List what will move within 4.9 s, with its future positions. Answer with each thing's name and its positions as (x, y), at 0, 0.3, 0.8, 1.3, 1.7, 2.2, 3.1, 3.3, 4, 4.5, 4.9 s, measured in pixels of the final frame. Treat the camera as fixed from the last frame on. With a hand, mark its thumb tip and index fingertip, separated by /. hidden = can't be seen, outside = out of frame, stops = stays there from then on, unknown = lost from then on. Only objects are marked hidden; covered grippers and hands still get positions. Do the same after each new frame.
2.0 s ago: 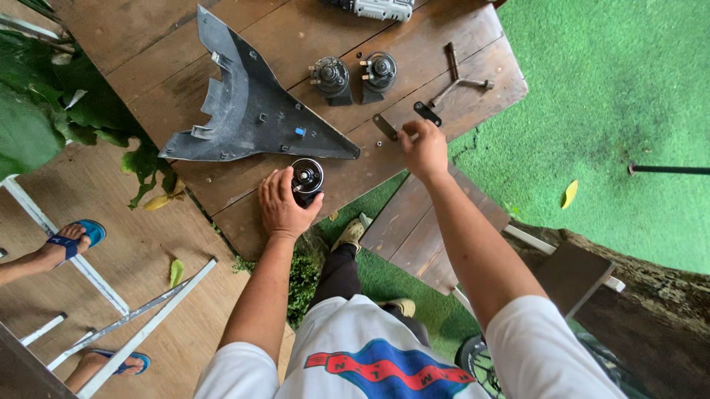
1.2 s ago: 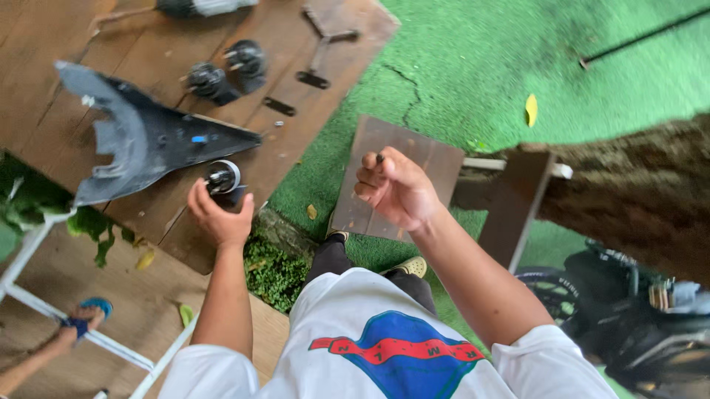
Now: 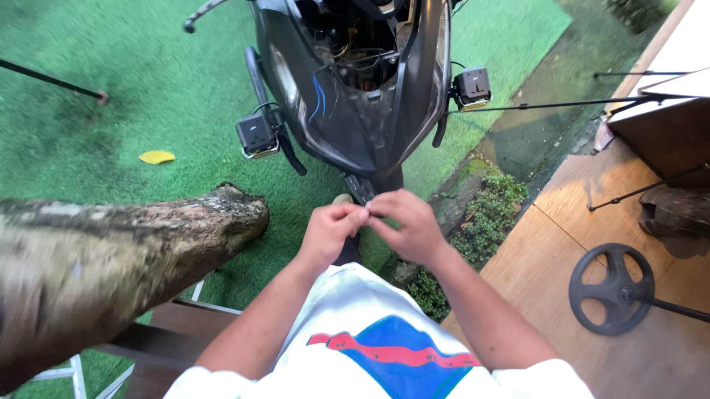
small metal bolt: (366, 208) (364, 67) hidden hidden hidden hidden hidden hidden hidden hidden hidden
left hand: (363, 215)/(369, 218) (338, 90)/(331, 80) (330, 45)/(315, 19) (325, 44)/(316, 31) (329, 41)/(315, 23) (329, 43)/(316, 22) (335, 30)/(324, 28) (335, 29)/(326, 26) (337, 31)/(328, 28) (339, 33)/(333, 28) (332, 36)/(330, 26)
right hand: (370, 219)/(371, 207) (367, 78)/(370, 69) (338, 35)/(338, 28) (335, 35)/(334, 28) (336, 37)/(337, 27) (337, 40)/(339, 30) (341, 53)/(337, 39) stops

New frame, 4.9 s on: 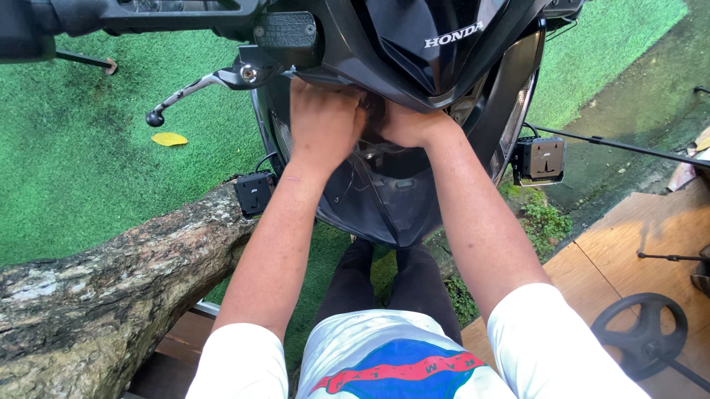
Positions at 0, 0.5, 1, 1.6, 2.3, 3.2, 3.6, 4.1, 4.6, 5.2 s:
Y-shaped socket wrench: hidden hidden hidden outside outside outside outside (409, 387) (374, 329) outside
left hand: (360, 107)/(358, 93) (272, 215)/(281, 199) outside/(281, 394) outside outside outside outside outside (317, 365)/(319, 340) outside
right hand: (372, 121)/(367, 99) (375, 133)/(376, 81) (322, 365)/(297, 363) outside outside outside outside outside (369, 377)/(362, 360) outside

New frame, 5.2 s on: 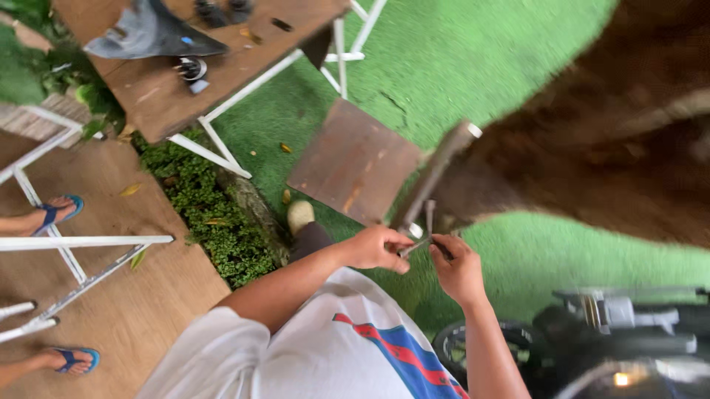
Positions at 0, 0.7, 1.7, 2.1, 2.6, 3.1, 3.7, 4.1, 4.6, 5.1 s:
silver cordless drill: outside outside outside (384, 224) outside outside outside outside outside outside
Y-shaped socket wrench: (428, 237) (322, 34) (313, 1) outside hidden hidden hidden hidden hidden hidden
left hand: (401, 269)/(409, 248) (259, 93)/(265, 80) (252, 85)/(255, 72) (377, 171)/(392, 179) outside outside outside outside/(703, 394) outside outside
right hand: (431, 246)/(433, 236) (314, 20)/(310, 20) outside (372, 217)/(373, 205) outside outside outside outside outside outside

